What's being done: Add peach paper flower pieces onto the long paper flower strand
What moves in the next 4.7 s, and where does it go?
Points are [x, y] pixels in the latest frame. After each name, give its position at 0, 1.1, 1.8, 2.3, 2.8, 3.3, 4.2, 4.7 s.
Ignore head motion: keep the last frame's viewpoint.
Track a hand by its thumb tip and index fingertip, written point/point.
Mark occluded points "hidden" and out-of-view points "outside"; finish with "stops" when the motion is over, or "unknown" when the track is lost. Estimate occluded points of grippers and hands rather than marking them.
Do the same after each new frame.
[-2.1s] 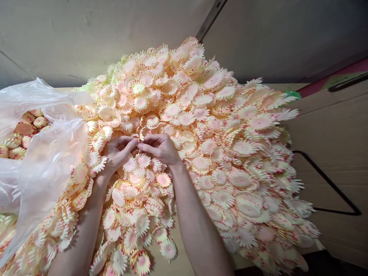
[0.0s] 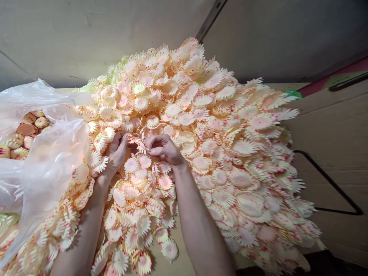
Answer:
left hand: [128, 133]/[130, 138] [136, 139]/[136, 140] [139, 143]/[138, 144] [137, 140]/[136, 143] [137, 140]/[136, 143] [135, 137]/[133, 141] unknown
right hand: [151, 152]/[152, 153] [141, 140]/[142, 141] [139, 146]/[143, 147] [140, 143]/[144, 139] [138, 145]/[145, 143] [139, 142]/[141, 139] [147, 131]/[140, 140] [142, 138]/[140, 144]

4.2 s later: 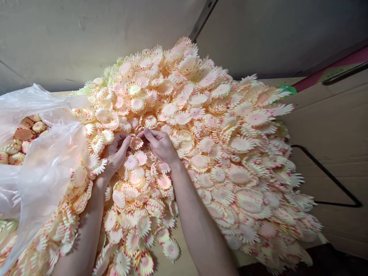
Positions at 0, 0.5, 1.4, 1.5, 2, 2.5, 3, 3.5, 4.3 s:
right hand: [144, 131]/[138, 140] [139, 139]/[138, 145] [141, 148]/[144, 149] [142, 149]/[146, 150] [142, 141]/[146, 147] [136, 142]/[139, 138] [141, 138]/[142, 135] [136, 145]/[134, 139] [138, 139]/[138, 138]

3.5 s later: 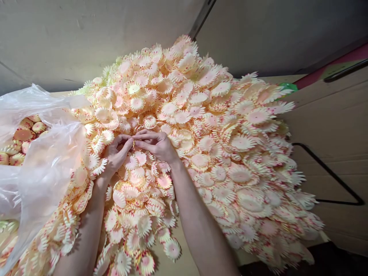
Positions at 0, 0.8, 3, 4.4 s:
left hand: [133, 139]/[133, 142] [131, 136]/[128, 140] [126, 134]/[124, 136] [133, 139]/[132, 141]
right hand: [136, 145]/[134, 139] [138, 139]/[138, 138] [152, 138]/[155, 140] [137, 146]/[135, 145]

